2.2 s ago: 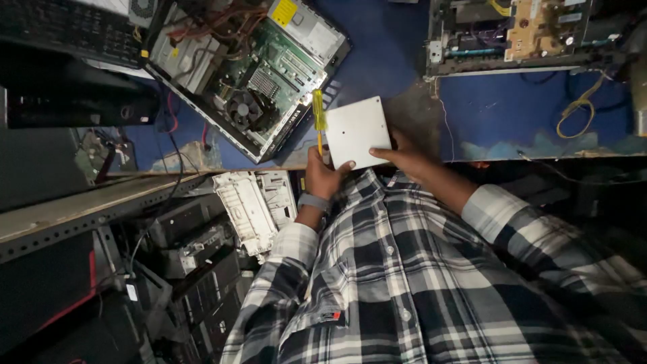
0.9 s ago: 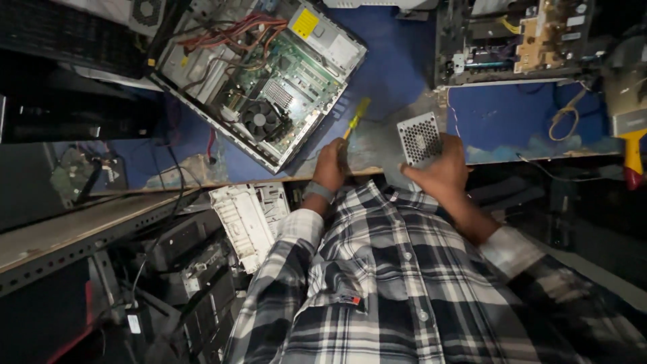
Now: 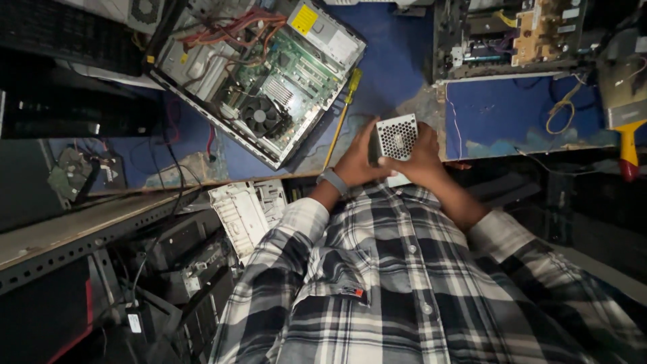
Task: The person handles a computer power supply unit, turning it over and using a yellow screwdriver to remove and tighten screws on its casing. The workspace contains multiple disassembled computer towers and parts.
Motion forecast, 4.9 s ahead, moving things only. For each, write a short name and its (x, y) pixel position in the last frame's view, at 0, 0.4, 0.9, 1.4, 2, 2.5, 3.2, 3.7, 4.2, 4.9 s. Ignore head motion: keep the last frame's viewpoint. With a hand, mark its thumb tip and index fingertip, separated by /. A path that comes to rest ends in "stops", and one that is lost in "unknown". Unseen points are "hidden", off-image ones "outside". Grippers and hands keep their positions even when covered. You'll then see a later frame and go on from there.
grey metal power supply unit: (394, 145) (394, 147) (396, 148) (397, 145) (397, 145) (400, 150) (423, 136) (416, 143) (416, 152) (408, 167)
left hand: (393, 177)/(374, 116) (385, 165)/(373, 122) (382, 158)/(376, 117) (383, 153)/(378, 114) (381, 152)/(365, 121) (378, 151)/(374, 131) (383, 183)/(386, 138) (379, 211)/(360, 131) (369, 198)/(348, 137) (367, 183)/(351, 138)
right hand: (383, 162)/(416, 121) (390, 154)/(417, 124) (391, 153)/(418, 122) (391, 151)/(421, 121) (392, 150)/(418, 122) (396, 158)/(434, 116) (469, 140)/(455, 94) (453, 149)/(444, 96) (447, 186)/(435, 114) (436, 194)/(438, 117)

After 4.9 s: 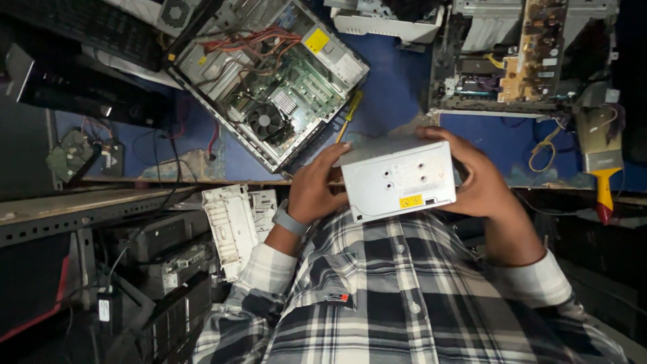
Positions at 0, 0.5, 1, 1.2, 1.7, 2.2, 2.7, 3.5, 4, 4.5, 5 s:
grey metal power supply unit: (397, 177) (397, 171) (389, 160) (385, 156) (381, 156) (382, 166) (391, 161) (402, 145) (408, 152) (408, 154) (408, 159)
left hand: (358, 191)/(347, 145) (350, 187)/(345, 148) (336, 177)/(340, 146) (331, 170)/(341, 153) (332, 159)/(333, 153) (324, 174)/(313, 159) (290, 178)/(283, 184) (295, 191)/(292, 180) (309, 190)/(302, 184) (342, 212)/(331, 189) (374, 211)/(339, 145)
right hand: (421, 205)/(428, 132) (421, 196)/(430, 133) (417, 203)/(429, 118) (444, 177)/(425, 118) (422, 176)/(428, 122) (427, 187)/(429, 126) (439, 179)/(433, 119) (450, 153)/(425, 117) (454, 149)/(430, 136) (453, 162)/(429, 125) (464, 189)/(448, 109)

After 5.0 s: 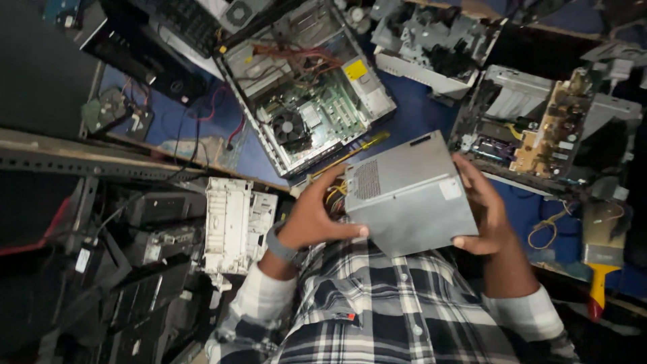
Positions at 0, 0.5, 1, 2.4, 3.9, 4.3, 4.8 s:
grey metal power supply unit: (409, 195) (403, 198) (390, 200) (392, 201) (398, 193) stops
yellow screwdriver: (352, 154) (352, 154) (352, 154) (352, 154) (386, 167) (430, 193) (426, 184)
left hand: (364, 235)/(349, 165) (348, 234)/(347, 163) (334, 225)/(340, 159) (331, 207)/(332, 190) (346, 198)/(347, 188) (378, 213)/(383, 202) (378, 212)/(382, 203)
right hand: (456, 239)/(459, 161) (436, 234)/(434, 173) (419, 225)/(423, 165) (412, 208)/(410, 198) (457, 231)/(477, 222) (468, 202)/(474, 201) (461, 203)/(460, 201)

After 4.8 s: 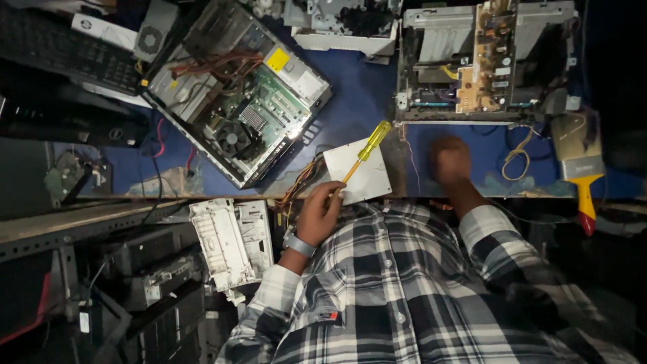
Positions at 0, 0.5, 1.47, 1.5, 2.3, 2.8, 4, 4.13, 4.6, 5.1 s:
yellow screwdriver: (359, 162) (398, 166) (317, 218) (320, 219) (330, 216) (322, 218) (332, 208) (341, 205) (379, 202) (400, 193)
left hand: (341, 195)/(343, 185) (372, 201)/(375, 184) (343, 218)/(345, 214) (343, 219)/(345, 216) (287, 161)/(291, 154) (285, 166)/(294, 159) (297, 160)/(301, 151) (306, 153)/(311, 145) (362, 149)/(366, 148) (391, 152)/(396, 146)
right hand: (432, 156)/(431, 154) (387, 188)/(380, 190) (374, 220)/(381, 195) (377, 221)/(384, 197) (417, 233)/(422, 212) (412, 233)/(415, 213) (415, 232)/(407, 231) (416, 234)/(410, 232) (430, 244)/(436, 240) (446, 237)/(463, 236)

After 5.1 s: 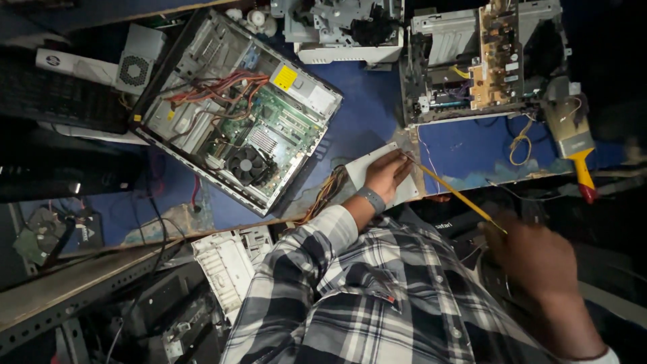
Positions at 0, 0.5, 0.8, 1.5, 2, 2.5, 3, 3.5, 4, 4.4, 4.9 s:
yellow screwdriver: (457, 194) (451, 180) (449, 173) (422, 146) (416, 141) (424, 136) stops
left hand: (404, 155)/(407, 148) (405, 151)/(407, 145) (405, 148)/(406, 144) (371, 170)/(366, 158) (374, 187)/(370, 171) (379, 181)/(375, 166) stops
right hand: (487, 229)/(500, 225) (479, 211)/(505, 216) (478, 203)/(495, 195) (470, 151)/(476, 158) (444, 143)/(466, 139) (475, 120)/(481, 125) (471, 126)/(492, 132) (469, 127)/(469, 126) (467, 129)/(461, 118) (463, 144)/(480, 121) (455, 152)/(475, 125)

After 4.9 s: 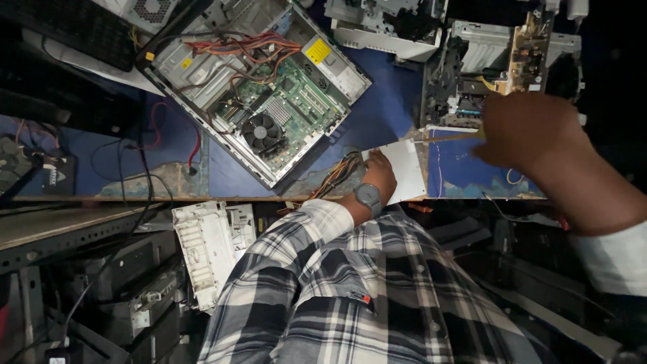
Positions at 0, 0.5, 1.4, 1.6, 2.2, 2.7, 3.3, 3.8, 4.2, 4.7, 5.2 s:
right hand: (482, 154)/(506, 131) (487, 126)/(510, 135) (484, 143)/(514, 143) (478, 149)/(498, 124) (489, 142)/(499, 122) (488, 145)/(499, 126) (487, 149)/(511, 141) (493, 126)/(508, 128) (496, 135)/(503, 126) (483, 140)/(492, 122) (493, 136)/(503, 121)

